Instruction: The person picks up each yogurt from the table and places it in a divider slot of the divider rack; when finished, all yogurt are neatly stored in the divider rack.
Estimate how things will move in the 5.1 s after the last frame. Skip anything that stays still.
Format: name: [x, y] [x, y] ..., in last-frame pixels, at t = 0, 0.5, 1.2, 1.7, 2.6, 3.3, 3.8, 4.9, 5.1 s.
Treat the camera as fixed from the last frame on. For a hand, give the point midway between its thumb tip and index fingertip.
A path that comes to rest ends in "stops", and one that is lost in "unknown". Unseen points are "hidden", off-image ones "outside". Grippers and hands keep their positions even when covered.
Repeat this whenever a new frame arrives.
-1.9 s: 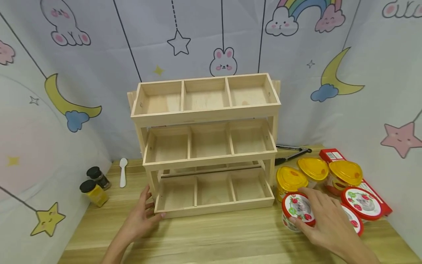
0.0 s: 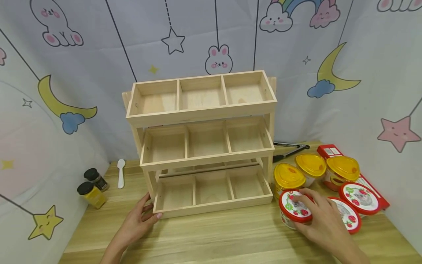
red-lidded yogurt cup: [294, 209] [297, 207] [293, 206] [282, 198] [261, 195] [237, 195] [219, 194] [196, 188] [193, 188]
right hand: [287, 210] [288, 208] [284, 209] [275, 200] [256, 196] [233, 197] [215, 198] [192, 191] [190, 190]

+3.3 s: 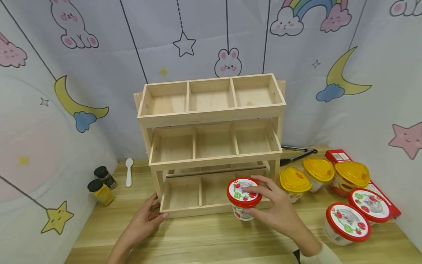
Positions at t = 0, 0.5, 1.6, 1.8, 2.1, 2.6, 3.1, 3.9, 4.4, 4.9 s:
red-lidded yogurt cup: [244, 197] [227, 195] [203, 189] [201, 188] [198, 186] [195, 185] [190, 186] [182, 188] stops
right hand: [240, 199] [222, 199] [199, 192] [197, 191] [195, 188] [192, 186] [186, 188] [178, 190] [178, 191] [180, 194]

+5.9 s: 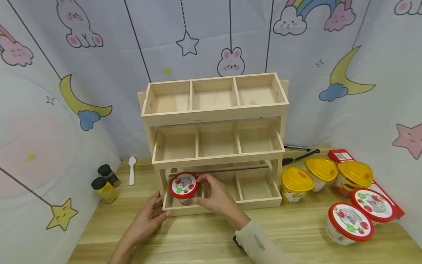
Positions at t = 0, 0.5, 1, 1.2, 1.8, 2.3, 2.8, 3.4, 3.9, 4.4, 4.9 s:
right hand: [192, 189] [209, 189] [226, 191] [232, 192] [255, 198] [272, 206] [289, 208] [311, 206] [331, 210] [340, 214] [344, 218]

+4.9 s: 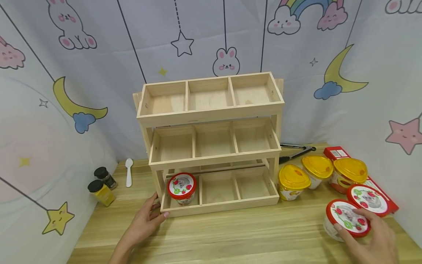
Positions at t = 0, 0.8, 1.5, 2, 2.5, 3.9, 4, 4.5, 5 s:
red-lidded yogurt cup: [346, 221] [346, 221] [342, 221] [326, 211] [297, 202] [251, 186] [250, 185] [239, 182] [231, 180]
right hand: [341, 214] [334, 220] [334, 215] [320, 208] [294, 202] [249, 190] [247, 189] [238, 188] [228, 186]

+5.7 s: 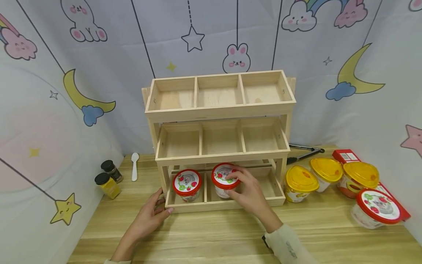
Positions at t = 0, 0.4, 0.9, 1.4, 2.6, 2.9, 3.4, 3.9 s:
right hand: [223, 185] [221, 185] [220, 188] [220, 187] [263, 181] [280, 182] [303, 185] [318, 187]

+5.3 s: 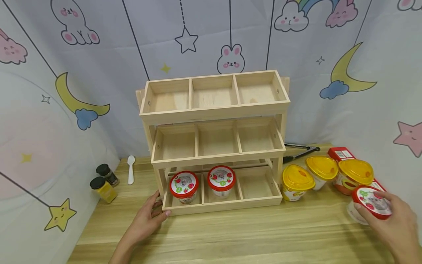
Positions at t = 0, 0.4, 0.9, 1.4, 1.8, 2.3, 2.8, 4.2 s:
red-lidded yogurt cup: [371, 205] [371, 205] [372, 205] [372, 204] [375, 205] [373, 194] [353, 183] [304, 174]
right hand: [361, 196] [362, 198] [363, 200] [364, 199] [366, 199] [363, 189] [343, 179] [297, 173]

